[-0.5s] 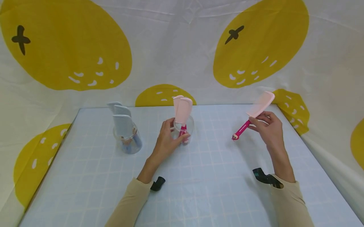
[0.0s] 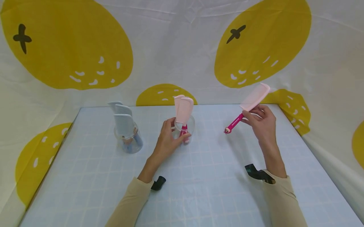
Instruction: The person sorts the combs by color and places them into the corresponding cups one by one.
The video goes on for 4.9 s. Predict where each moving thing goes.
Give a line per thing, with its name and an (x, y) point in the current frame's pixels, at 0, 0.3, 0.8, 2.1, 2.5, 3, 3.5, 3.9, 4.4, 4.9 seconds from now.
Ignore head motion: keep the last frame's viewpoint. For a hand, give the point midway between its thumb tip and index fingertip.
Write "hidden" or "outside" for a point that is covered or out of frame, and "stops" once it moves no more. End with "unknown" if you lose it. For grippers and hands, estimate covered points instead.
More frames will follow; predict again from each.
pink comb with magenta handle: (249, 106) (244, 102) (235, 95) (208, 91) (201, 93) (197, 102) (196, 105) stops
right hand: (248, 107) (244, 103) (234, 96) (206, 95) (201, 95) (195, 104) (193, 109) stops

